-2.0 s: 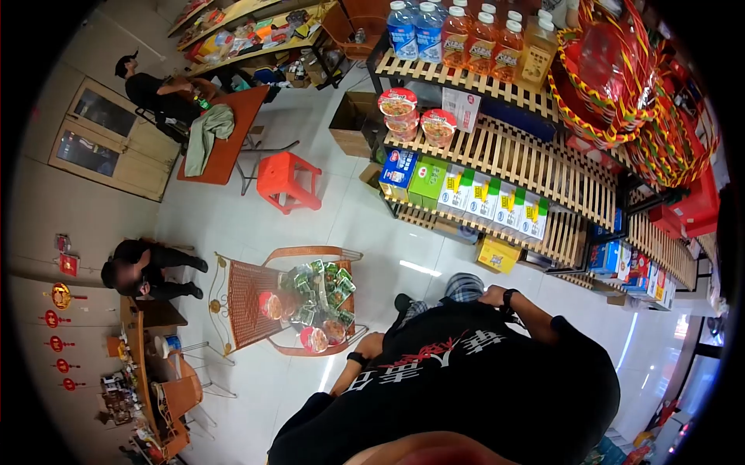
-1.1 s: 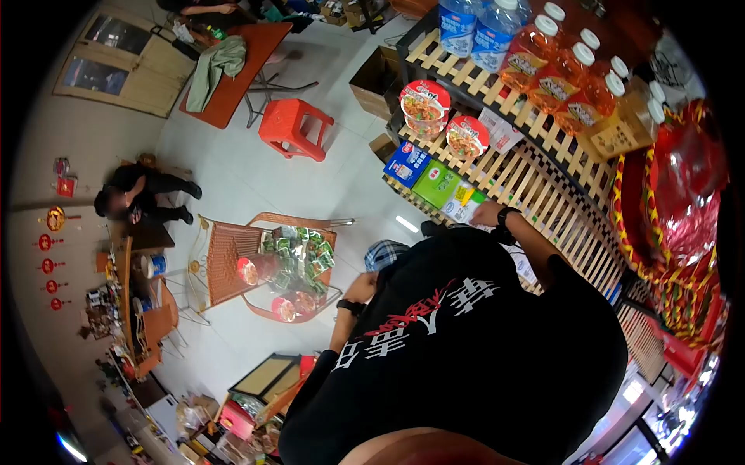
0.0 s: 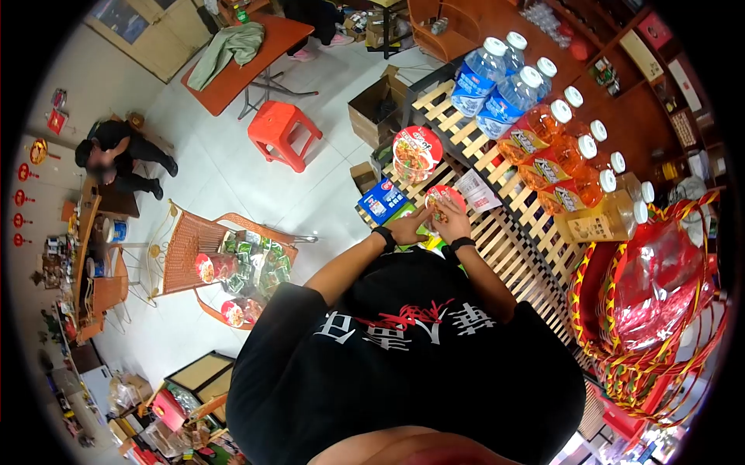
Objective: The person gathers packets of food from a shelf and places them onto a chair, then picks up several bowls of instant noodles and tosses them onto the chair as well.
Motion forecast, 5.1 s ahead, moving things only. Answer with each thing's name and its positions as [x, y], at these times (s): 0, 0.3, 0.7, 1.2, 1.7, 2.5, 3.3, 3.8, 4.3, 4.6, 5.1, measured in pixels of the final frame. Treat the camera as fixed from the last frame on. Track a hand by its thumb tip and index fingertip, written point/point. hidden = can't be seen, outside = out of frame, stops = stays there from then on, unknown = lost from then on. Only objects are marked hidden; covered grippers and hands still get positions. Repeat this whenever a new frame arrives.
red instant noodle bowl: [443, 206] [409, 231] [326, 263] [257, 317] [233, 302] [216, 297] [224, 322] [227, 316] [232, 309] [232, 312] [166, 334]
left hand: [428, 234]/[431, 202] [401, 239]/[407, 212] [310, 287]/[301, 259] [257, 335]/[240, 322] [227, 320]/[216, 310] [202, 313]/[189, 302] [213, 341]/[200, 328] [214, 335]/[208, 323] [215, 332]/[211, 327] [215, 330]/[208, 325] [218, 328]/[215, 323]
right hand: [432, 215]/[437, 197] [412, 222]/[413, 209] [320, 273]/[314, 262] [252, 330]/[241, 322] [226, 316]/[211, 300] [199, 297]/[196, 285] [212, 323]/[215, 317] [214, 317]/[217, 314] [214, 309]/[217, 308] [213, 312]/[216, 312] [235, 294]/[238, 293]

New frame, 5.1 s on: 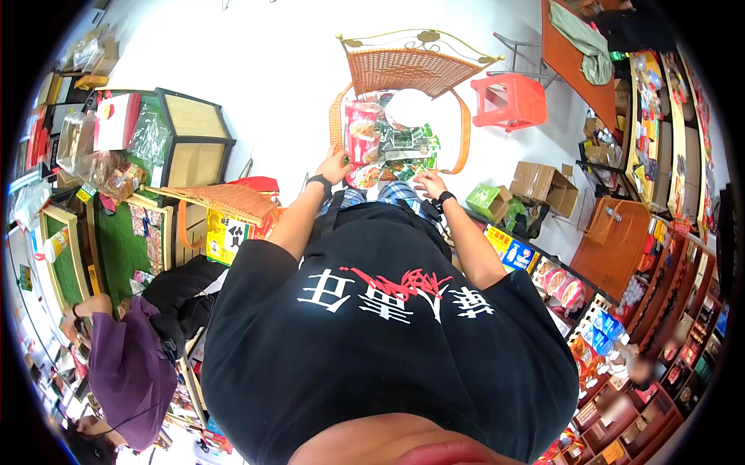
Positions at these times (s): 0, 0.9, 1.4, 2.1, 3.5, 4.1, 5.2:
red instant noodle bowl: [364, 176] [364, 176] [367, 164] [371, 166] [381, 105] [399, 111] [418, 150]
red instant noodle bowl: [410, 108] [410, 108] [393, 95] [404, 100] [438, 102] [532, 130] [510, 115]
left hand: [352, 164]/[349, 151] [348, 175]/[346, 169] [377, 170]/[357, 151] [363, 164]/[354, 154] [379, 104]/[375, 101] [402, 107]/[396, 105] [425, 137]/[423, 134]
right hand: [414, 174]/[414, 174] [434, 179]/[433, 176] [377, 108]/[379, 91] [393, 111]/[394, 95] [436, 117]/[442, 94] [532, 128]/[546, 122] [513, 113]/[518, 105]

